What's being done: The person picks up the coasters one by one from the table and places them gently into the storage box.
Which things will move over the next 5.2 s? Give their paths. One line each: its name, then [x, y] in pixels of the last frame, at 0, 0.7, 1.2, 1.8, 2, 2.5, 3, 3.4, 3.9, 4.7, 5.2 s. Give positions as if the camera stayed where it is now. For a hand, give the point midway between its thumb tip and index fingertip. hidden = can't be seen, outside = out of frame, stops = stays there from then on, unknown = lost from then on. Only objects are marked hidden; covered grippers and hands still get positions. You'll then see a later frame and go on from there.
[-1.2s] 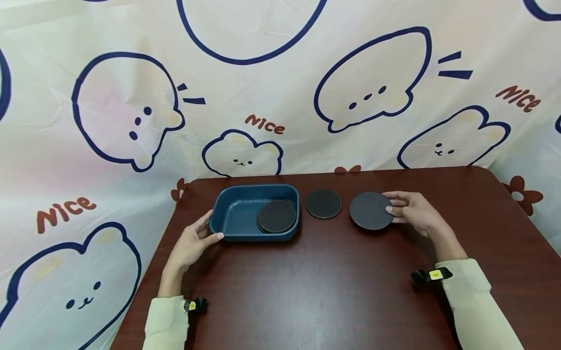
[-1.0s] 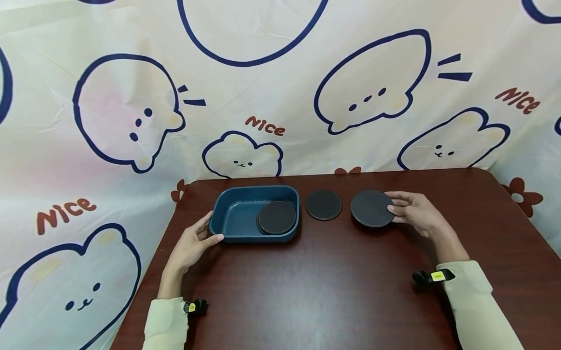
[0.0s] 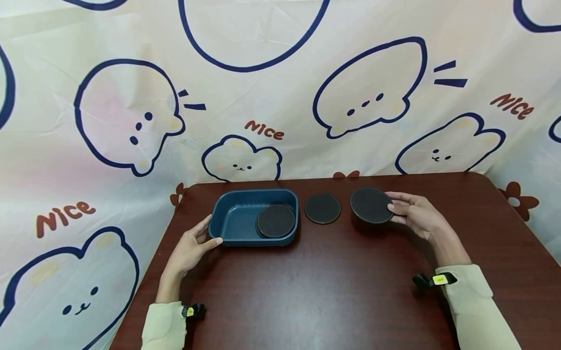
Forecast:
round black coaster: [373, 205] [365, 203] [359, 204] [350, 205] [344, 205] [334, 204] [327, 205] [322, 204] [316, 204] [301, 211] [292, 211]
right hand: [380, 199] [374, 197] [368, 196] [359, 198] [354, 197] [344, 197] [336, 197] [330, 196] [325, 196] [309, 201] [300, 200]

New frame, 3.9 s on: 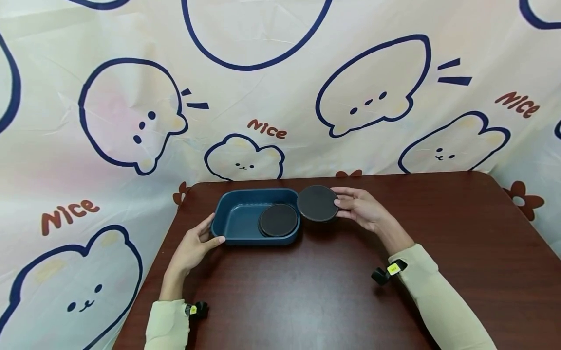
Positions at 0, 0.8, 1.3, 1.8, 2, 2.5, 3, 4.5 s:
round black coaster: [318, 203] [303, 209] [294, 209] [289, 210] [287, 211] [281, 211] stops
right hand: [328, 195] [312, 200] [303, 199] [297, 200] [294, 199] [289, 199] [286, 199] [280, 199]

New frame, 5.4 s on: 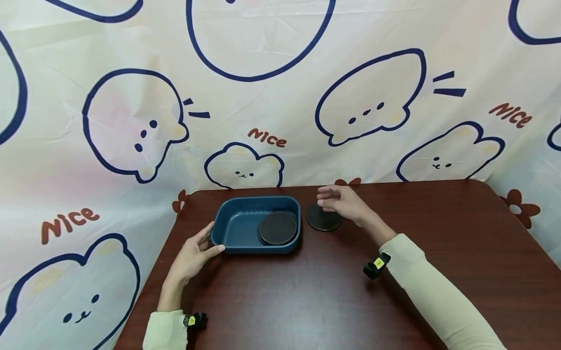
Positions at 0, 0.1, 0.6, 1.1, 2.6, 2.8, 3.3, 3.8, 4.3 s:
round black coaster: [324, 217] [324, 217] [324, 217] [324, 216] [333, 215] [335, 215] [337, 216] [339, 215] [342, 212]
right hand: [313, 196] [318, 195] [326, 196] [321, 201] [333, 206] [337, 207] [340, 207] [344, 206] [350, 205]

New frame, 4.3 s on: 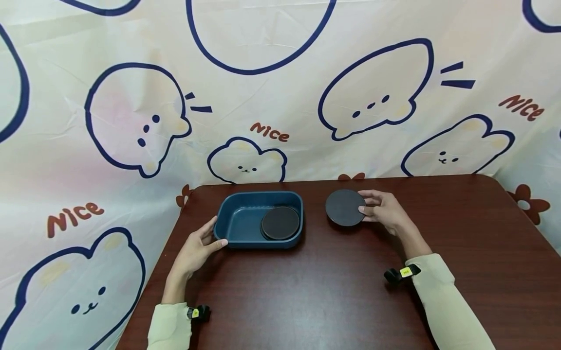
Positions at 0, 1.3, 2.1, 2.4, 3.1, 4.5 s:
round black coaster: [345, 208] [345, 212] [343, 212] [340, 212] [335, 212] [316, 213]
right hand: [353, 200] [353, 205] [351, 204] [349, 205] [343, 205] [324, 205]

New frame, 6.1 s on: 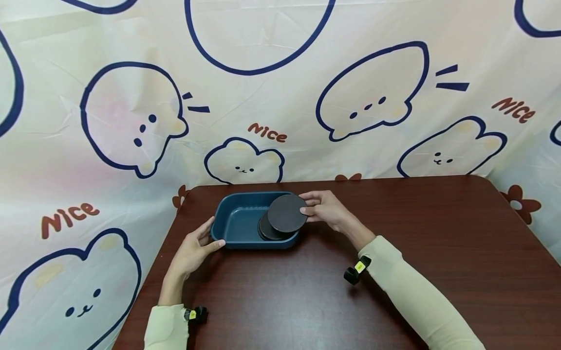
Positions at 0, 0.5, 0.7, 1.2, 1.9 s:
round black coaster: [288, 213] [283, 214] [280, 215] [278, 217] [276, 224]
right hand: [294, 202] [288, 202] [286, 202] [282, 204] [279, 205]

